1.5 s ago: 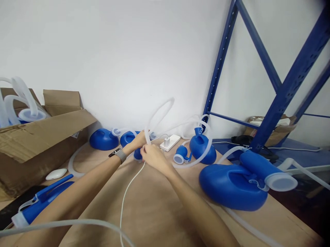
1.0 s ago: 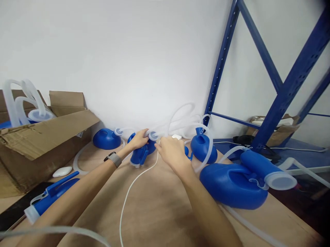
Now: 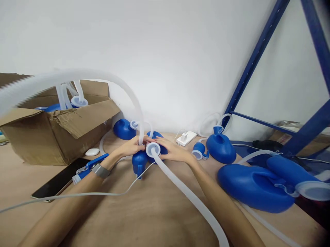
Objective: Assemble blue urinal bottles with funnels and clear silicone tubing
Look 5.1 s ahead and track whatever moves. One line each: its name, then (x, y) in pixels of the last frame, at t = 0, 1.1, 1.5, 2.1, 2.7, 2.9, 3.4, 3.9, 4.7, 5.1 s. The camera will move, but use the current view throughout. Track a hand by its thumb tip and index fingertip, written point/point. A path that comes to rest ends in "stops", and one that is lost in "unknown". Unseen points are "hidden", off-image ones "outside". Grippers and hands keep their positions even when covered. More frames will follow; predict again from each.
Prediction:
blue urinal bottle: (157, 145) (153, 154) (154, 153) (158, 147) (158, 150) stops
blue funnel with handle: (139, 162) (121, 159) stops
clear corrugated tube with connector: (137, 110) (177, 166) (194, 177) (226, 174) (221, 167) (220, 167) (223, 171) (224, 168) (225, 173) (217, 181)
white plastic ring: (153, 150) (163, 153) (169, 149) (177, 144) (177, 143) (176, 143) (177, 144) (177, 143) (176, 143) (174, 145)
left hand: (146, 149)/(153, 144) (153, 157)/(154, 142) (150, 149)/(154, 145) unknown
right hand: (156, 158)/(152, 141) (157, 158)/(154, 146) (164, 156)/(163, 145) (174, 149)/(171, 141) (173, 150)/(172, 143) (172, 150)/(172, 143) (173, 150)/(172, 143) (174, 150)/(171, 141) (172, 155)/(170, 136) (167, 148)/(173, 141)

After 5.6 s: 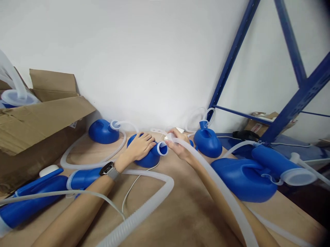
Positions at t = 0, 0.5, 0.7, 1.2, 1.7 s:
blue urinal bottle: (146, 154) (145, 153) (145, 153) (140, 147) (140, 147)
clear corrugated tube with connector: (217, 180) (230, 178) (217, 190) (215, 194) (201, 205)
left hand: (154, 143)/(155, 145) (153, 138)/(154, 137) (158, 143)/(159, 140) (163, 155)/(159, 155) (160, 154)/(160, 154)
right hand: (165, 142)/(167, 138) (176, 146)/(177, 133) (166, 157)/(167, 139) (171, 150)/(164, 139) (159, 153)/(153, 147)

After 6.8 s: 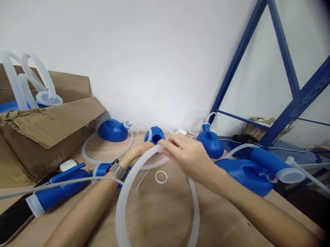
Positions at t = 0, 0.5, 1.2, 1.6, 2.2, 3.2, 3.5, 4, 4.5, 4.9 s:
blue funnel with handle: hidden (150, 165) (155, 155) (171, 163) (174, 165) (180, 159) (177, 158) (177, 161) (187, 151) (177, 158)
clear corrugated tube with connector: (157, 149) (186, 152) (188, 121) (250, 124) (240, 137) (238, 135) (237, 134) (235, 135) stops
white plastic ring: hidden (138, 169) (148, 158) (164, 164) hidden (174, 159) (171, 157) (170, 164) (171, 175) (180, 183)
round translucent lid: hidden (137, 170) (145, 159) (161, 165) hidden (159, 170) (159, 178) stops
right hand: (162, 151)/(155, 144) (205, 121)/(206, 118) (165, 170)/(165, 146) (167, 171)/(165, 150) (173, 172)/(167, 155) (178, 164)/(176, 149) (175, 164)/(175, 148) (176, 167)/(171, 153) (186, 156)/(186, 144) (177, 165)/(181, 148)

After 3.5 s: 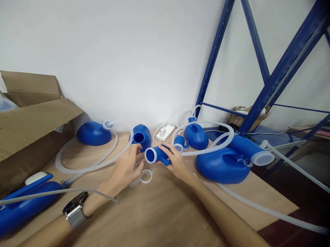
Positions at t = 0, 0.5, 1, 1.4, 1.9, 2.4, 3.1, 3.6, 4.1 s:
blue funnel with handle: (159, 155) (158, 158) (169, 147) (158, 156) (140, 149) (151, 157) (141, 152) (137, 147) (148, 166)
clear corrugated tube with connector: (214, 124) (212, 125) (211, 124) (210, 125) (210, 144) (213, 144) (197, 130) (188, 127) (215, 141)
white plastic ring: (151, 155) (148, 163) (148, 174) (156, 182) stops
left hand: (144, 161)/(147, 153) (150, 170)/(144, 175) (150, 179)/(146, 186) (150, 167)/(147, 155) (139, 153)/(139, 140) (150, 161)/(148, 148) (135, 140)/(138, 151) (131, 137)/(131, 150) (153, 174)/(149, 151)
right hand: (158, 161)/(157, 145) (159, 164)/(153, 151) (168, 152)/(168, 139) (158, 162)/(162, 144) (165, 148)/(160, 155) (163, 148)/(158, 146) (159, 155)/(156, 160) (168, 146)/(165, 150) (167, 133)/(164, 139)

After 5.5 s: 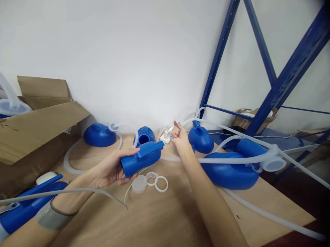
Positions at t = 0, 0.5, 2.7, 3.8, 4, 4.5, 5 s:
blue funnel with handle: (141, 158) (149, 169) (161, 178) stops
clear corrugated tube with connector: (227, 161) (223, 160) (214, 167) (215, 168) (215, 169) (215, 166) (191, 147)
thin white cable: (128, 189) (128, 189) hidden (139, 175) (140, 174) (141, 162) (137, 137)
left hand: (142, 146)/(145, 161) (151, 170)/(144, 164) unknown
right hand: (176, 123)/(175, 123) (186, 125)/(175, 124) unknown

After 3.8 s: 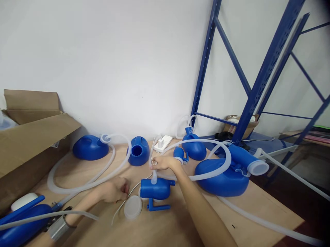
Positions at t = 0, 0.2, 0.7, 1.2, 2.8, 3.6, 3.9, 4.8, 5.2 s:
blue funnel with handle: (156, 189) (156, 189) (156, 189) (156, 189) (156, 189) (156, 189) (156, 189) (156, 189) (170, 176)
clear corrugated tube with connector: (209, 175) (209, 176) (208, 173) (183, 155) (197, 159) (189, 158) stops
round translucent lid: (133, 207) (133, 207) (133, 207) (133, 207) (133, 207) (133, 203) (129, 172) (121, 191) hidden
thin white cable: (131, 189) (133, 188) (134, 175) (129, 148) (121, 158) (119, 163) stops
left hand: (124, 197)/(125, 195) (126, 197)/(126, 194) (127, 179)/(128, 179) (125, 148)/(124, 149) (130, 173)/(133, 164) (126, 230)/(139, 197) (125, 186)/(129, 177) (113, 203)/(128, 186) unknown
right hand: (151, 168)/(153, 165) (149, 170)/(153, 169) (150, 160)/(151, 160) (160, 139)/(159, 136) (162, 162)/(159, 160) (139, 163)/(136, 143) (132, 159)/(133, 145) (132, 177)/(137, 150) (159, 184)/(151, 156)

